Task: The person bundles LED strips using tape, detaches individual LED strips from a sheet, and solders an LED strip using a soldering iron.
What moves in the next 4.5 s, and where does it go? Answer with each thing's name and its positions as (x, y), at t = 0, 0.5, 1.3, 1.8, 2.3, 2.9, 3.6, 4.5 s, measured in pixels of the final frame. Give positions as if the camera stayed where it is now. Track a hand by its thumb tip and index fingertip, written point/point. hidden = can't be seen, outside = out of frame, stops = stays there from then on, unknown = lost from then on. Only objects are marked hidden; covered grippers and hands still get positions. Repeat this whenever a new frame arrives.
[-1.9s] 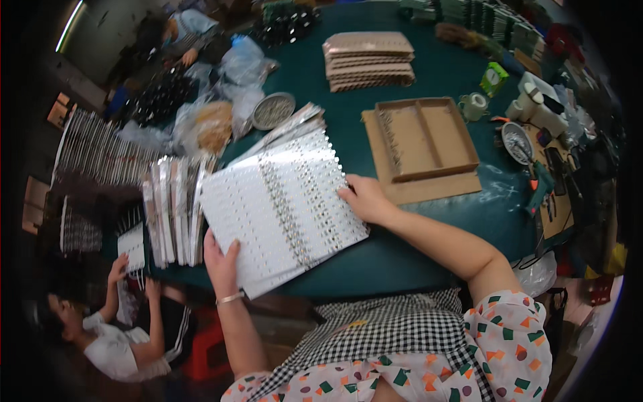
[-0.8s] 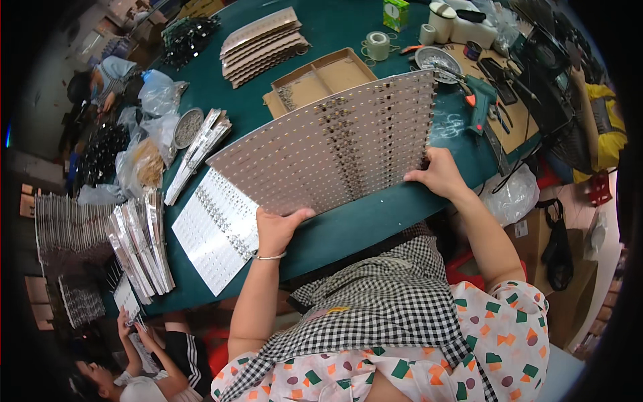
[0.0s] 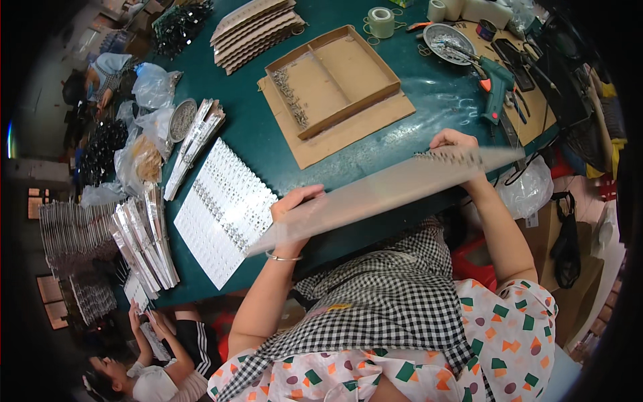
white LED strip sheet: (382, 191) (381, 163) (346, 85) (327, 95) (327, 95) (327, 95) (348, 108) (354, 107)
bunch of loose LED strips: hidden hidden (377, 175) (358, 185) (373, 186) (389, 194) stops
left hand: (328, 207)/(320, 192) (329, 196)/(316, 185) (322, 167)/(317, 157) (290, 186)/(274, 169) (362, 188)/(356, 186) (328, 187)/(321, 173) (325, 182)/(308, 161) (327, 174)/(313, 163)
right hand: (431, 154)/(434, 147) (427, 155)/(433, 138) (424, 162)/(456, 119) (405, 170)/(405, 165) (405, 170)/(410, 167) (432, 134)/(430, 124) (423, 135)/(422, 119) (427, 136)/(429, 126)

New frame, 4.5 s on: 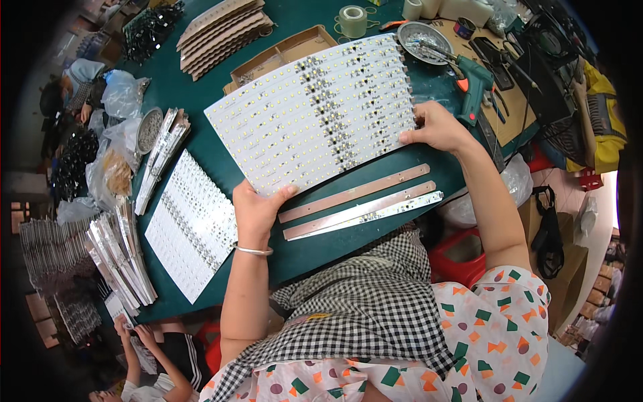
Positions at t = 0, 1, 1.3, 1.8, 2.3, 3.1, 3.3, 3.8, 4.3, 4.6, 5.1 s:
white LED strip sheet: (321, 114) (329, 133) (329, 127) (342, 148) (331, 140) (343, 163) (339, 152) (337, 147) (335, 148) (333, 142) (335, 142)
left hand: (295, 184)/(281, 173) (292, 196)/(281, 186) (297, 192)/(283, 177) (292, 183)/(280, 176) (290, 191)/(275, 180) (288, 191)/(281, 187) (291, 190)/(280, 184) (292, 198)/(281, 187) (286, 193)/(278, 186) (289, 186)/(278, 186) (293, 187)/(278, 187)
right hand: (399, 140)/(402, 129) (406, 148)/(402, 128) (405, 148)/(406, 134) (398, 142)/(398, 124) (405, 155)/(405, 138) (398, 148)/(395, 130) (398, 147)/(394, 128) (406, 150)/(405, 138) (405, 152)/(402, 137) (397, 139)/(396, 123) (397, 139)/(400, 125)

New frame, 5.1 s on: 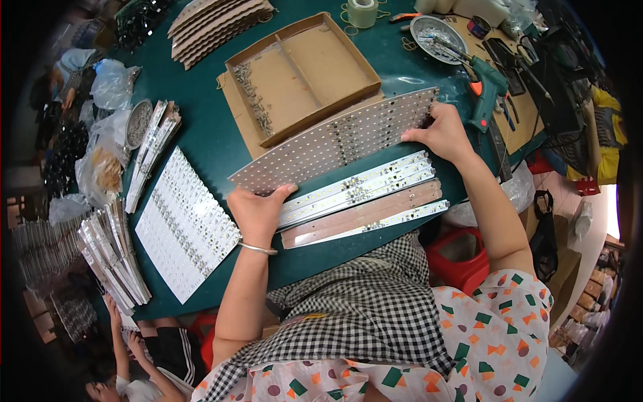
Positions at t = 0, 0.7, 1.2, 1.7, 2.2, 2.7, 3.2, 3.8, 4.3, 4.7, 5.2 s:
white LED strip sheet: (338, 141) (337, 142) (339, 142) (340, 145) (337, 150) (340, 164) (337, 152) (339, 145) (339, 149) (336, 144) (334, 143)
left hand: (290, 186)/(274, 186) (284, 189)/(277, 182) (288, 188)/(279, 190) (284, 189)/(275, 179) (287, 185)/(272, 183) (285, 199)/(274, 197) (282, 189)/(271, 185) (282, 183)/(273, 180) (285, 181)/(273, 179) (285, 176)/(274, 177) (278, 172)/(273, 171)
right hand: (403, 139)/(408, 124) (407, 136)/(408, 123) (404, 134)/(407, 121) (416, 147)/(413, 130) (401, 134)/(404, 122) (412, 154)/(413, 142) (404, 138)/(407, 125) (402, 131)/(400, 117) (404, 128)/(408, 118) (401, 124)/(406, 116) (405, 123)/(404, 115)

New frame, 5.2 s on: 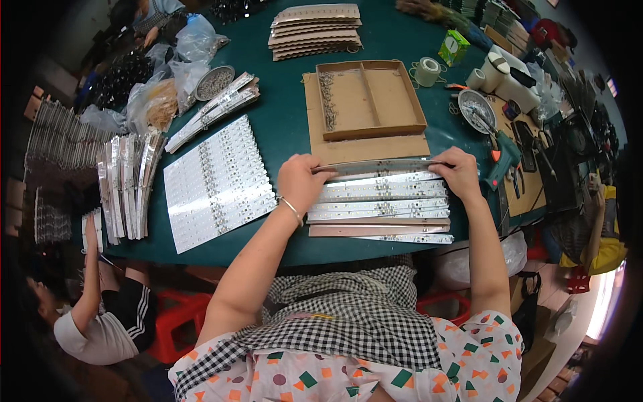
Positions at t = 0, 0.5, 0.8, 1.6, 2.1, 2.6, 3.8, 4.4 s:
white LED strip sheet: (218, 182) (218, 182) (218, 182) (218, 182) (218, 182) (218, 182) (224, 181) (278, 169)
bunch of loose LED strips: (379, 207) (379, 207) (379, 207) (388, 203) (378, 210) (427, 183) (457, 165) (457, 165)
left hand: (325, 171)/(321, 169) (330, 176)/(324, 169) (335, 178)/(331, 173) (340, 225)/(342, 193) (331, 235)/(335, 199) (398, 149)/(411, 144) (190, 215)/(167, 199) (225, 219)/(217, 196)
right hand: (434, 169)/(435, 162) (433, 169)/(435, 165) (429, 168)/(433, 163) (432, 228)/(438, 178) (415, 237)/(406, 176) (443, 231)/(455, 212) (349, 195)/(349, 169) (365, 206)/(363, 186)

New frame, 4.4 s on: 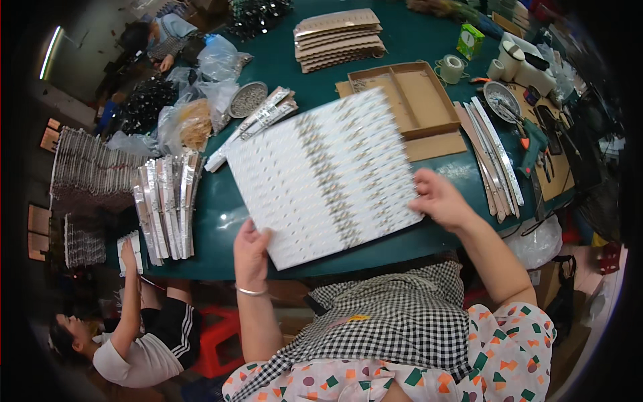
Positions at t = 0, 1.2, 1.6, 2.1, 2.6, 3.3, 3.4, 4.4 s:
white LED strip sheet: (325, 179) (387, 170) (383, 166) (364, 132) stops
single LED strip: hidden hidden (389, 209) (391, 213) (392, 222) (395, 229) (396, 228) (400, 237)
single LED strip: hidden hidden (388, 200) (388, 205) (394, 216) (394, 222) (396, 220) (400, 200)
left hand: (275, 232)/(264, 211) (342, 207)/(330, 195) (334, 200)/(327, 187) (349, 194)/(331, 166) (390, 217)/(386, 214) (372, 226)/(369, 225) (373, 226)/(371, 224) (322, 187)/(291, 158)
right hand: (410, 206)/(407, 186) (442, 198)/(450, 182) (440, 197)/(445, 171) (437, 200)/(434, 193) (413, 214)/(416, 209) (426, 219)/(429, 215) (421, 220)/(426, 216) (451, 228)/(455, 219)

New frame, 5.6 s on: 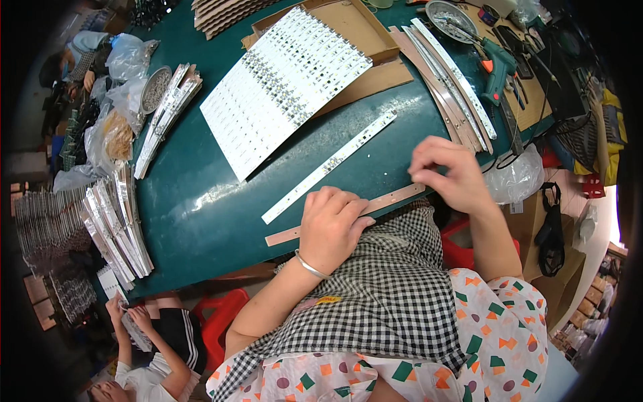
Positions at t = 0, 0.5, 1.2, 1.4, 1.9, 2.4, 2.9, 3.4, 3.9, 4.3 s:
single LED strip: (366, 208) (385, 203) (311, 190) (297, 185) (280, 201) (329, 216) (328, 205) stops
green soldering gun: (499, 65) (499, 65) (506, 64) (512, 45) (575, 70) (461, 122) (356, 155) (360, 152) stops
left hand: (368, 221)/(365, 206) (387, 212)/(389, 204) (305, 145)/(308, 130) (272, 136)/(273, 123) (231, 153)/(232, 141) (293, 179)/(294, 177) (300, 190)/(306, 186) (298, 192)/(305, 183) (298, 194)/(303, 189) (300, 195)/(303, 191)
right hand: (417, 178)/(419, 172) (425, 216)/(417, 201) (493, 69)/(514, 74) (495, 61)/(519, 63) (563, 78)/(572, 83) (474, 141)/(443, 128) (357, 193)/(343, 155) (355, 198)/(346, 155) (360, 195)/(346, 153) (362, 197)/(346, 157)

